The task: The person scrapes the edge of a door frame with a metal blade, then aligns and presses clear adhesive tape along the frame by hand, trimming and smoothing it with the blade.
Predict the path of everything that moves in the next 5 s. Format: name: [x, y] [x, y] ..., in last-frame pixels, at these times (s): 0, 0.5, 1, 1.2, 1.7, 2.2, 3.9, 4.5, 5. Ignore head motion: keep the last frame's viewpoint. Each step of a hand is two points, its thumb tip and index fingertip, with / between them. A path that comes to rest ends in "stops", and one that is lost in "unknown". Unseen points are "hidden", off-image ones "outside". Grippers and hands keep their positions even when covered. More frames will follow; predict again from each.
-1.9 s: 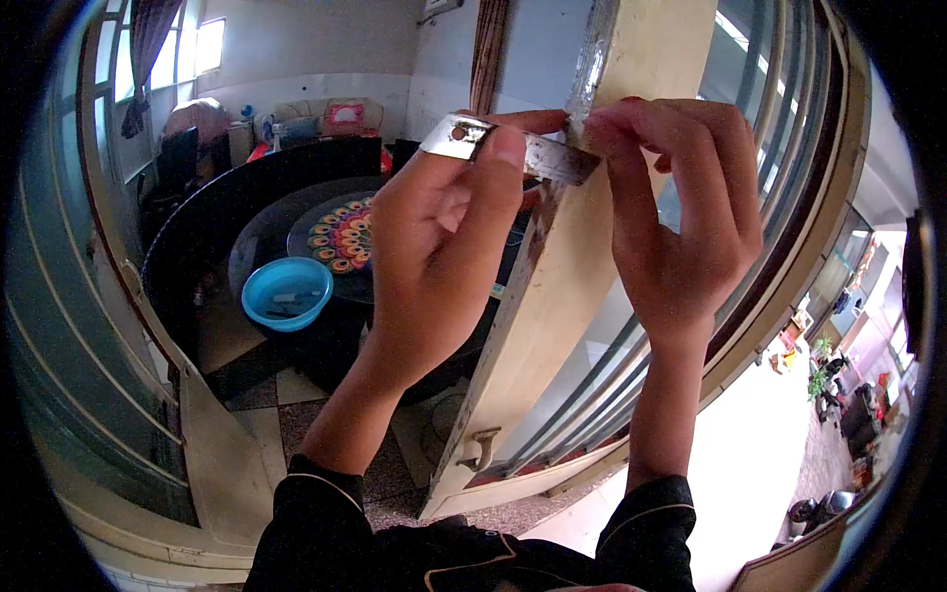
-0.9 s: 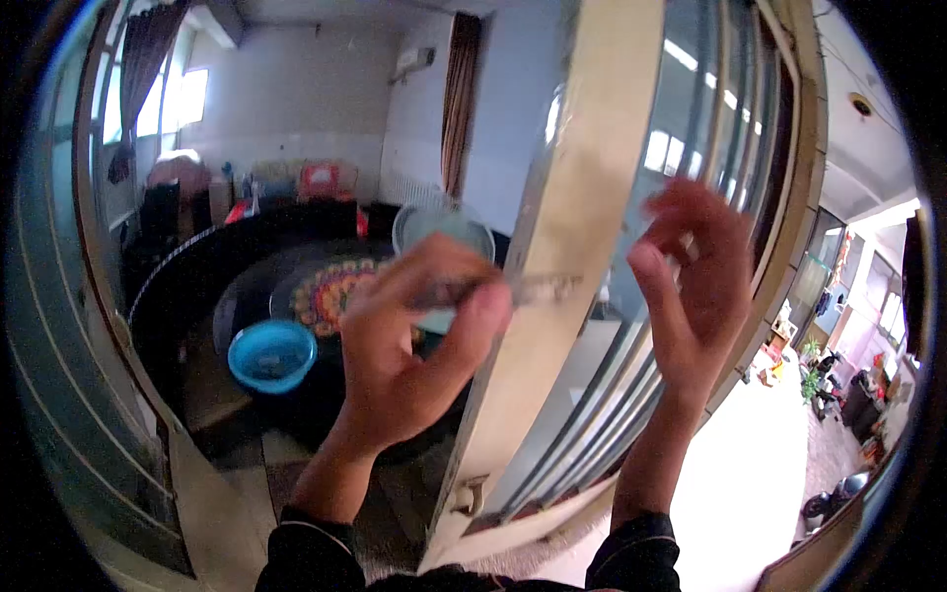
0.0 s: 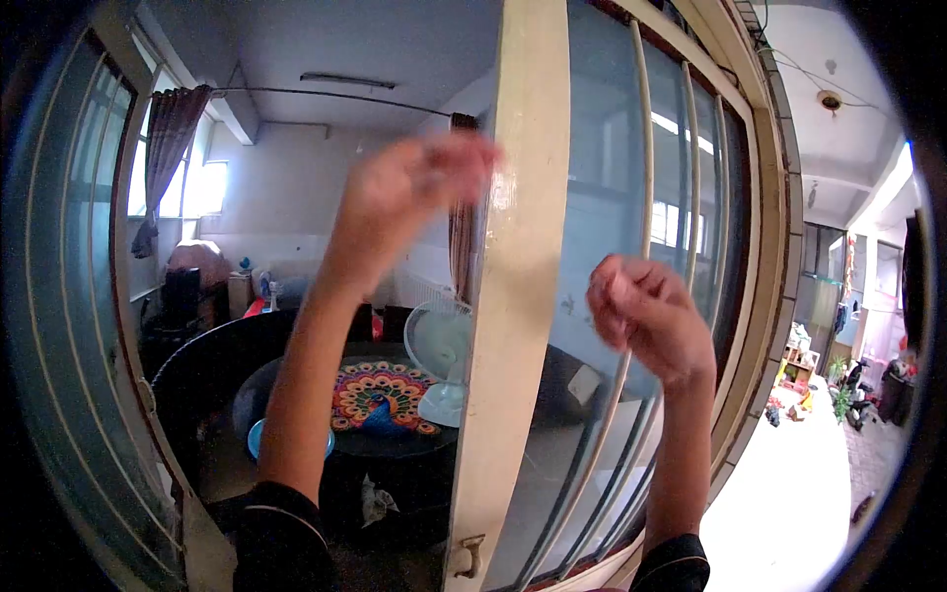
flat metal blade: [607, 303] [603, 103] [580, 66] [578, 71] [575, 71] [570, 63] [571, 71] [580, 86] [569, 95]
left hand: [480, 182]/[491, 160] [536, 34]/[501, 20] [525, 36]/[496, 29] [528, 32]/[500, 31] [536, 45]/[502, 28] [521, 18]/[496, 25] [515, 28]/[521, 23] [508, 45]/[520, 39] [502, 50]/[511, 47]
right hand: [610, 291]/[594, 313] [619, 110]/[612, 110] [588, 64]/[582, 71] [586, 68]/[580, 82] [582, 69]/[586, 90] [578, 62]/[578, 82] [578, 71]/[576, 94] [586, 90]/[584, 112] [576, 99]/[573, 120]

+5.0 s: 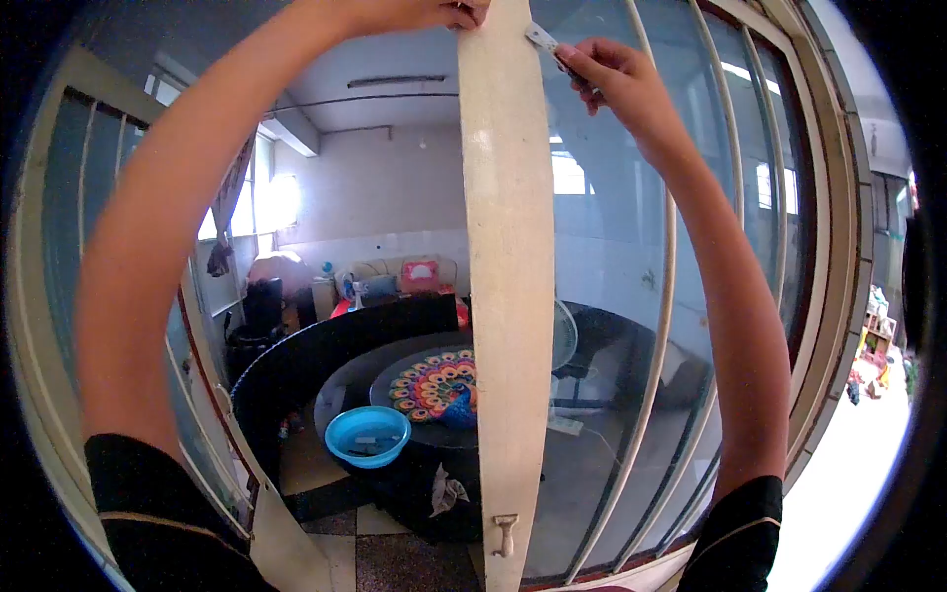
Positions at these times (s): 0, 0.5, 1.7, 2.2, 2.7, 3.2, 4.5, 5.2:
flat metal blade: [555, 50] [566, 50] [580, 63] [579, 65] [582, 72] [581, 78] [567, 89] [501, 62]
left hand: [463, 23]/[473, 18] [477, 25]/[478, 17] [474, 45]/[476, 35] [485, 28]/[449, 41] [467, 58]/[452, 63] [453, 62]/[444, 74] [466, 67]/[454, 71] [446, 54]/[440, 55]
right hand: [562, 53]/[569, 77] [575, 53]/[579, 77] [587, 69]/[585, 87] [586, 65]/[589, 90] [589, 77]/[581, 91] [590, 81]/[590, 99] [576, 93]/[583, 110] [507, 63]/[530, 68]

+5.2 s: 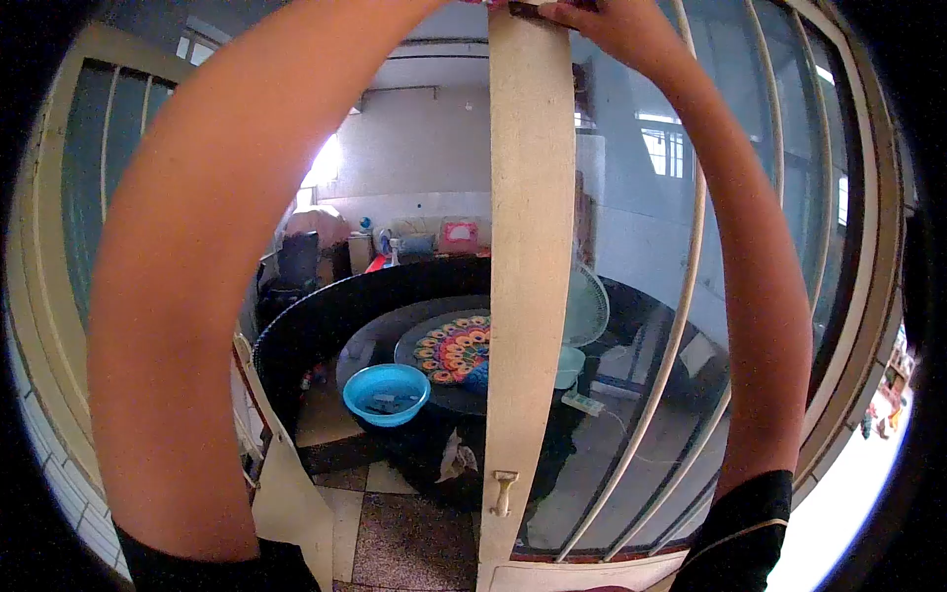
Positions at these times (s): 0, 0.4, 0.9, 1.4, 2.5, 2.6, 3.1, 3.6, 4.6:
flat metal blade: [540, 10] [534, 1] outside outside [652, 26] [652, 24] [650, 30] [647, 45] [650, 51]
left hand: [482, 3]/[476, 5] outside outside outside outside/[484, 10] outside/[485, 6] outside [506, 17]/[508, 15] [482, 311]/[479, 307]
right hand: [546, 11]/[572, 19] outside/[569, 5] outside/[592, 6] outside/[609, 6] [661, 39]/[671, 50] [663, 38]/[673, 49] [663, 41]/[670, 49] [652, 49]/[664, 57] [661, 53]/[670, 63]

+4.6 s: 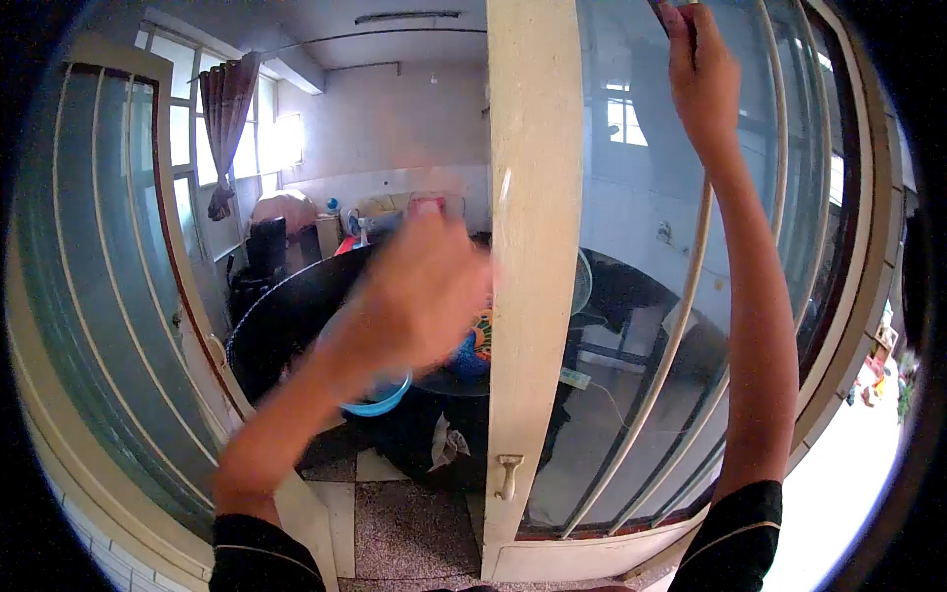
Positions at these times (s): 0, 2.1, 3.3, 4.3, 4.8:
flat metal blade: [661, 13] [771, 73] [781, 85] [789, 86] [792, 87]
cream door with barred glass and handle: [673, 244] [678, 237] [686, 217] [710, 219] [756, 255]
crumpled clear adhesive tape: hidden hidden outside [392, 98] outside
right hand: [675, 16]/[682, 27] [788, 88]/[761, 96] [792, 100]/[766, 106] [800, 105]/[775, 103] [802, 98]/[781, 110]

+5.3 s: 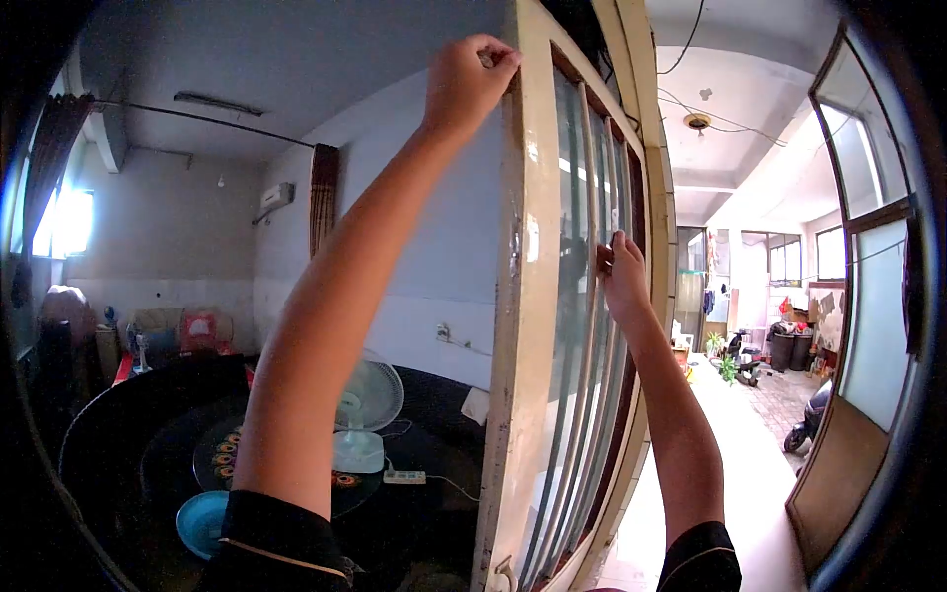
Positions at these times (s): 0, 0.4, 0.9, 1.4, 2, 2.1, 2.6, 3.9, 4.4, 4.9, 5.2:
crumpled clear adhesive tape: [488, 58] [483, 64] [476, 72] [488, 66] [479, 71] [479, 66] [474, 69] [475, 27] [484, 43] [453, 25] [486, 31]
left hand: [522, 57]/[509, 57] [513, 56]/[495, 50] [504, 60]/[497, 65] [511, 54]/[497, 67] [480, 49]/[482, 61] [470, 42]/[476, 52] [516, 81]/[516, 65] [506, 32]/[498, 25] [499, 21]/[492, 28] [462, 12]/[458, 14] [505, 7]/[508, 7]

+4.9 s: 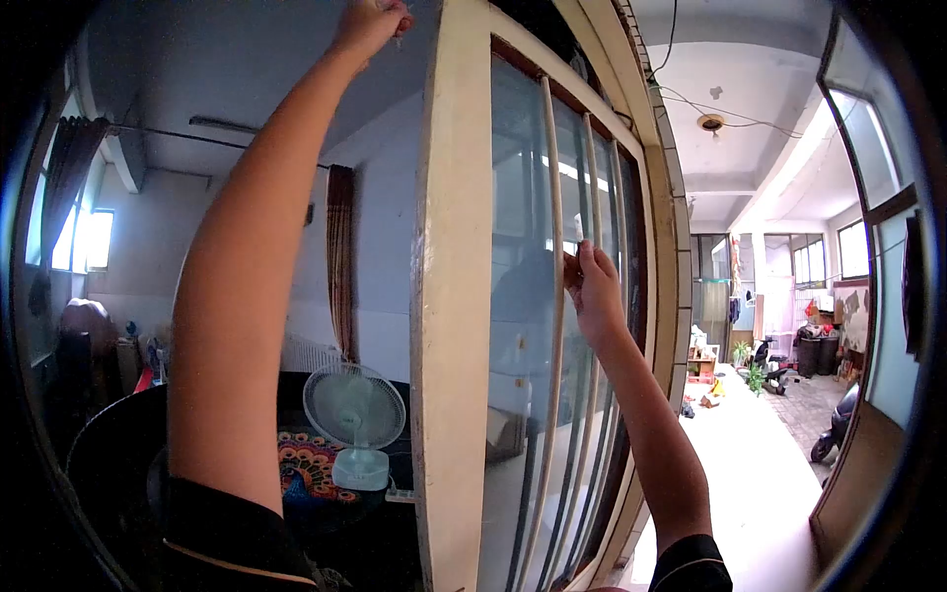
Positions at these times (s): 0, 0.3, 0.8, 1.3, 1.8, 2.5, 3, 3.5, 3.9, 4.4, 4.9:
flat metal blade: [579, 235] [580, 236] [584, 251] outside outside outside hidden hidden outside outside outside
cream door with barred glass and handle: [536, 337] [536, 336] [538, 349] [494, 441] [494, 441] [494, 441] [495, 441] [514, 451] [516, 428] [524, 409] [530, 399]
crumpled clear adhesive tape: [398, 30] [422, 29] [403, 38] hidden hidden [369, 389] [378, 396] [387, 403] [396, 409] [380, 363] [402, 348]
left hand: [404, 15]/[403, 18] outside [436, 36]/[442, 31] [263, 474]/[271, 466] outside [405, 378]/[400, 355] [386, 328]/[393, 329] [427, 432]/[394, 406] [442, 394]/[403, 403] [429, 347]/[388, 345] [449, 333]/[409, 329]
right hand: [589, 243]/[569, 254] [589, 244]/[569, 253] [594, 261]/[573, 264] outside outside outside unknown

